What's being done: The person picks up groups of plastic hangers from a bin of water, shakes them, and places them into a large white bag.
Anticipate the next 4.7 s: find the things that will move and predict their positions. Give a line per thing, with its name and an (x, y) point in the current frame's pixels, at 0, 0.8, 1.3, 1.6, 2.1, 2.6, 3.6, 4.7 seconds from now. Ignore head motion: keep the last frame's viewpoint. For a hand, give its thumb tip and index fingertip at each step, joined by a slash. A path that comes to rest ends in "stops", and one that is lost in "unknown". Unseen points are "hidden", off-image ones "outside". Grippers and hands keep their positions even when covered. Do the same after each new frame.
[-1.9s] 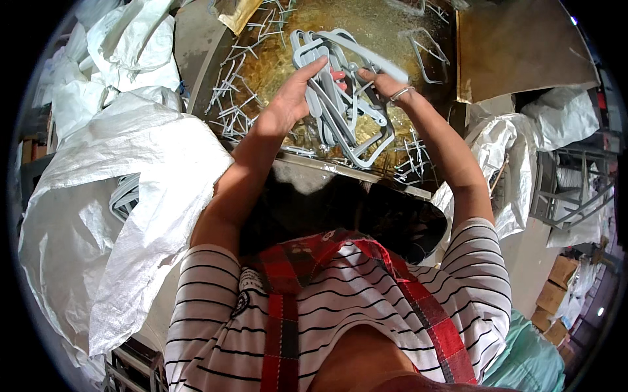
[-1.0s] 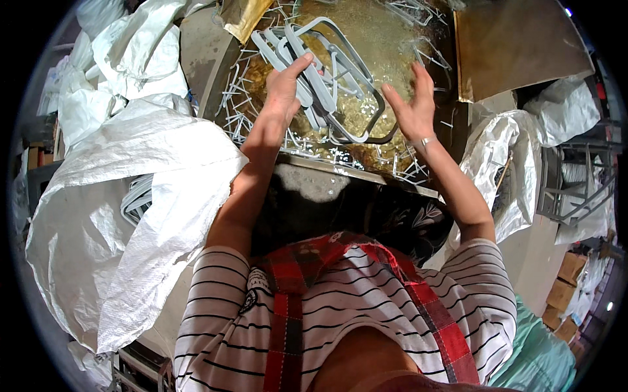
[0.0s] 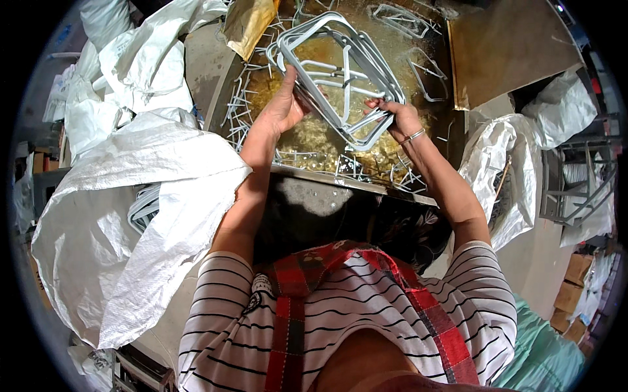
bunch of grey plastic hangers: (336, 78) (338, 91) (257, 88) (304, 97) (326, 105) (300, 80) (267, 80) (295, 92)
left hand: (284, 66)/(315, 78) (290, 73)/(293, 74) (248, 65)/(245, 67) (300, 67)/(301, 69) (336, 90)/(336, 84) (258, 57)/(266, 59) (237, 64)/(244, 66) (285, 66)/(283, 68)
right hand: (382, 104)/(379, 99) (387, 108)/(389, 108) (461, 104)/(465, 101) (418, 77)/(408, 60) (337, 71)/(321, 52) (345, 106)/(342, 84) (355, 107)/(357, 104) (365, 130)/(367, 125)

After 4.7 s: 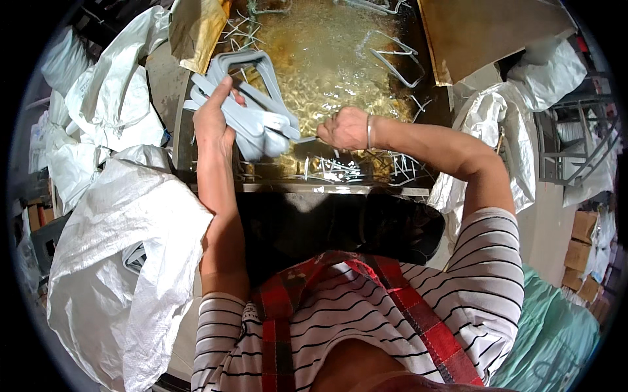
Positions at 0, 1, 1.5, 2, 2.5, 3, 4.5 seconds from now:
bunch of grey plastic hangers: (247, 108) (235, 119) (281, 121) (222, 110) (247, 107) (246, 103) (266, 122)
single grey plastic hanger: (397, 59) (374, 69) (294, 87) hidden hidden hidden hidden
left hand: (230, 83)/(230, 84) (248, 84)/(247, 87) (282, 92)/(284, 91) (236, 89)/(236, 90) (245, 89)/(247, 88) (259, 96)/(257, 92) (244, 84)/(254, 82)
right hand: (335, 131)/(336, 125) (383, 86)/(388, 85) (307, 125)/(312, 117) (387, 118)/(393, 115) (301, 89)/(313, 41) (349, 94)/(350, 75) (325, 152)/(316, 114)

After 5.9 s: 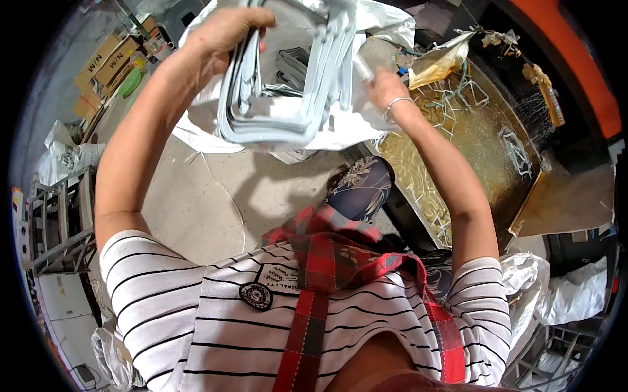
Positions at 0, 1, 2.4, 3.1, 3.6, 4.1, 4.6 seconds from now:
bunch of grey plastic hangers: (285, 78) (313, 72) hidden hidden hidden hidden hidden
large white woven bag: (294, 88) (300, 67) (299, 73) stops
left hand: (279, 21)/(268, 30) (297, 57)/(264, 55) (365, 153)/(384, 151) (449, 215)/(456, 209) (440, 116)/(444, 113) outside unknown
right hand: (365, 82)/(380, 72) (355, 5)/(361, 17) (410, 209)/(410, 208) (429, 326)/(426, 325) outside outside outside

